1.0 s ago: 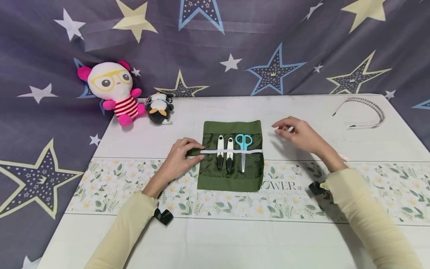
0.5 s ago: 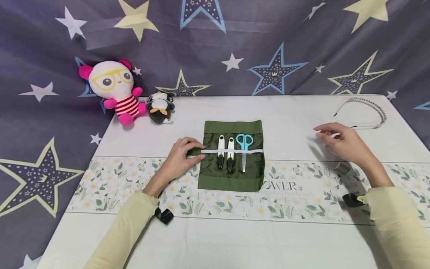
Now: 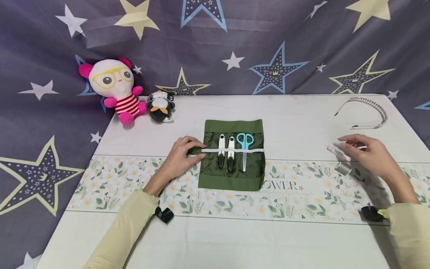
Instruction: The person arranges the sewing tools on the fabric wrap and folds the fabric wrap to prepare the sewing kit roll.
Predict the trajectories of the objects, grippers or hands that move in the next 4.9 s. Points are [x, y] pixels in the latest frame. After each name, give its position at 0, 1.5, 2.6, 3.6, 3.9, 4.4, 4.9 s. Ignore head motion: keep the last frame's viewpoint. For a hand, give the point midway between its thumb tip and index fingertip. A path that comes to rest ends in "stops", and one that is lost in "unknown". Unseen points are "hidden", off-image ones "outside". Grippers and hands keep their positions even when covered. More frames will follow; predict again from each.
small pale pink needle case: [338, 153] [333, 147] [299, 131] [269, 123] [257, 121] [239, 119] [224, 120]
right hand: [335, 142] [336, 146] [302, 129] [270, 119] [258, 117] [241, 114] [225, 114]

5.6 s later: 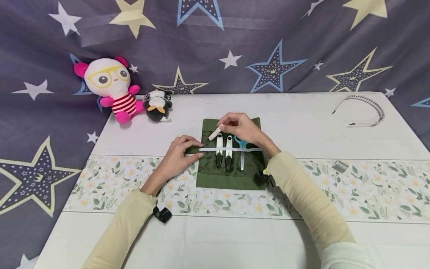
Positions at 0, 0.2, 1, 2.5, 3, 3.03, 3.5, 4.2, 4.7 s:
small pale pink needle case: [216, 133] [214, 137] [209, 139] [207, 141] [206, 142] [206, 143] stops
right hand: [215, 127] [212, 130] [206, 132] [203, 134] [200, 135] [200, 135] stops

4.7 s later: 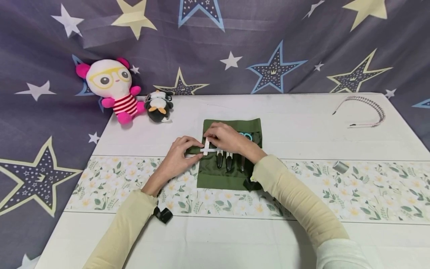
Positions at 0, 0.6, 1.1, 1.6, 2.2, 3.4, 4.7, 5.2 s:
gray thread spool: [341, 167] [341, 167] [341, 167] [341, 167] [341, 167] hidden [341, 165] [327, 160]
left hand: [199, 151] [200, 151] [200, 151] [200, 151] [199, 149] [231, 146] [250, 150] [249, 150]
right hand: [202, 139] [201, 141] [201, 143] [203, 141] [229, 134] [325, 148] [341, 167] [325, 160]

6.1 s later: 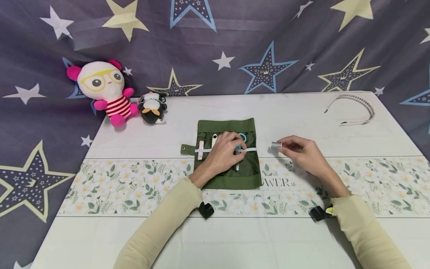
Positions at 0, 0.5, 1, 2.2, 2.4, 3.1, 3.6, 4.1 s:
gray thread spool: [275, 146] [264, 143] [255, 140] [251, 142] [251, 143] [250, 145] stops
right hand: [273, 146] [262, 141] [252, 137] [246, 137] [246, 138] stops

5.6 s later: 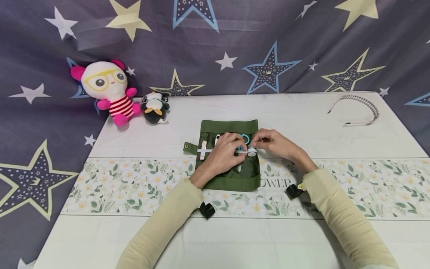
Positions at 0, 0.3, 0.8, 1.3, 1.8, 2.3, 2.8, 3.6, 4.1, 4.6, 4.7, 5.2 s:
small pale pink needle case: [203, 150] [203, 150] [203, 150] [203, 150] [203, 150] [203, 150] [203, 150] [203, 150] [203, 151] [203, 149] [204, 148] [211, 140]
left hand: [241, 152] [242, 153] [242, 152] [232, 148] [212, 153] [190, 166] [188, 182] [190, 185] [190, 186] [190, 183] [189, 181] [187, 165]
right hand: [248, 145] [248, 146] [248, 145] [249, 138] [252, 131] [257, 121] [254, 121] [250, 121] [250, 122] [253, 123] [254, 123] [264, 129]

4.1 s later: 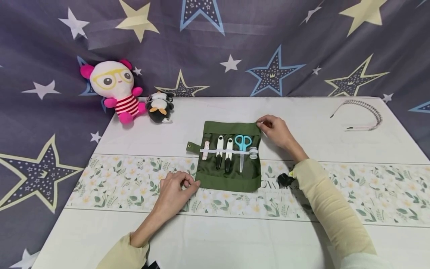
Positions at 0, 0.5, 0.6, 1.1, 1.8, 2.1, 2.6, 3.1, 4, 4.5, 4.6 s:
green fabric tool wrap: [229, 156] [229, 156] [229, 156] [234, 153] [242, 149] stops
small pale pink needle case: [206, 150] [206, 149] [207, 148] [214, 140] [229, 131] [235, 129] [241, 127] stops
gray thread spool: [253, 153] [254, 154] [254, 155] [256, 159] [255, 164] [253, 166] [248, 167] stops
left hand: [192, 185] [192, 182] [192, 180] [190, 164] [196, 141] [201, 133] [206, 126] [207, 124] [210, 157] [207, 171] [206, 170]
right hand: [253, 123] [256, 125] [257, 125] [267, 131] [281, 151] [284, 161] [281, 172] stops

